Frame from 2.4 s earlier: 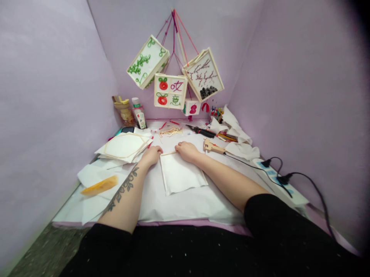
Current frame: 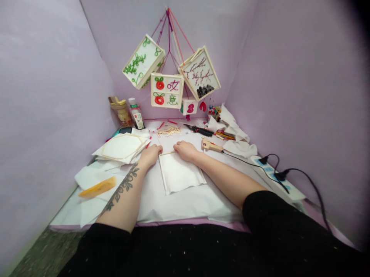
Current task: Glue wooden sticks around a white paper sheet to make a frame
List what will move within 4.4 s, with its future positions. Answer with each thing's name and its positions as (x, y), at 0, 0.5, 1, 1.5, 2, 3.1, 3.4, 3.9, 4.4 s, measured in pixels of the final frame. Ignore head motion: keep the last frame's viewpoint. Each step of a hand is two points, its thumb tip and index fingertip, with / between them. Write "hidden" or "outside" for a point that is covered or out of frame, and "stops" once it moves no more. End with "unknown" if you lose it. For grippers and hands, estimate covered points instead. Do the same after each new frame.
left hand: (160, 152)/(162, 154) (157, 152)/(159, 155) (157, 152)/(158, 154) (157, 152)/(159, 153) (161, 156)/(161, 159) (163, 159)/(161, 158) (168, 153)/(168, 154) (174, 154)/(176, 155) (173, 157)/(175, 158)
right hand: (177, 150)/(176, 151) (177, 150)/(176, 150) (176, 149)/(176, 150) (175, 150)/(174, 151) (176, 151)/(174, 152) (193, 148)/(190, 149) (196, 155)/(195, 154) (193, 159)/(197, 160) (194, 158)/(197, 160)

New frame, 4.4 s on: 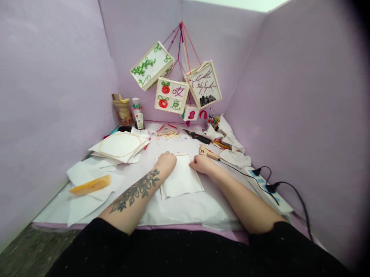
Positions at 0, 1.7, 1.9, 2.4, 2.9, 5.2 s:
beige hot glue gun: (208, 153) (209, 151) (206, 151) (203, 141) hidden hidden
left hand: (172, 160)/(173, 162) (160, 155)/(162, 157) (158, 159)/(160, 160) (158, 160)/(160, 159) (174, 175)/(173, 174) (174, 176)/(172, 174)
right hand: (191, 164)/(194, 165) (214, 157)/(214, 151) (207, 157)/(207, 150) (204, 149)/(201, 144) unknown

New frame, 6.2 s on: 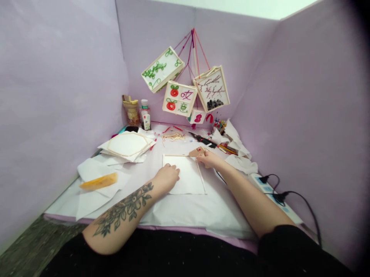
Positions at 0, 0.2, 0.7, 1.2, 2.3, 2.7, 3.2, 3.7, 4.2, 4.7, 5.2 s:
beige hot glue gun: (197, 153) (200, 154) (204, 154) (205, 154) (211, 154) (214, 157) stops
left hand: (178, 177)/(177, 176) (178, 177)/(176, 176) (178, 177)/(177, 176) (178, 177)/(177, 176) (177, 177)/(176, 176) (190, 178)/(189, 169) (190, 189)/(192, 173) (190, 190)/(192, 173) unknown
right hand: (196, 158)/(198, 160) (199, 159)/(202, 161) (203, 159)/(205, 160) (204, 159)/(206, 160) (213, 159)/(210, 152) (202, 158)/(198, 151) (196, 161)/(193, 155) (196, 161)/(192, 154) (190, 161)/(186, 156) (177, 157)/(171, 153) (170, 161)/(168, 156)

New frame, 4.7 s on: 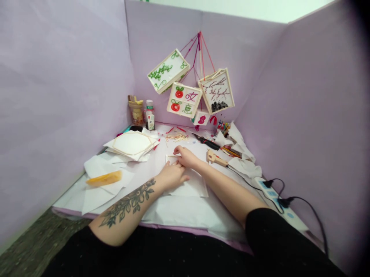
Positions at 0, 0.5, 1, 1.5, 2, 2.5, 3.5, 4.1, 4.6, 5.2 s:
beige hot glue gun: (216, 158) (216, 158) (216, 158) (216, 158) (216, 158) (216, 158) (213, 155) (215, 148) (191, 150) (180, 153)
left hand: (188, 179)/(187, 169) (187, 184)/(185, 170) (187, 184)/(185, 168) (166, 163)/(167, 163) (169, 165)/(167, 167) (170, 165)/(168, 162) (170, 160)/(173, 153) (169, 159)/(173, 152) stops
right hand: (180, 157)/(174, 153) (173, 161)/(171, 155) (185, 152)/(178, 146) (199, 166)/(202, 168) (200, 167)/(203, 167) (199, 164)/(198, 161) (214, 156)/(215, 149) (218, 152)/(218, 152) (189, 154)/(189, 159) (180, 159)/(181, 160)

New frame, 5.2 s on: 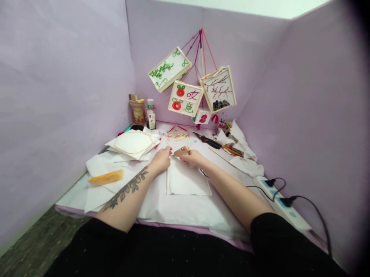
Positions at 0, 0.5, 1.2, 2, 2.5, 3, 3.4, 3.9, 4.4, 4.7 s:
beige hot glue gun: (182, 152) (182, 153) (189, 153) (198, 153) (203, 154) (209, 155) (210, 155) (208, 152) (188, 155) (182, 153)
right hand: (181, 158)/(183, 159) (182, 158)/(184, 160) (188, 158)/(191, 161) (195, 159)/(198, 161) (201, 159)/(204, 160) (206, 160)/(208, 160) (209, 162)/(212, 162) (205, 157)/(206, 159) (186, 160)/(188, 159) (181, 159)/(183, 159)

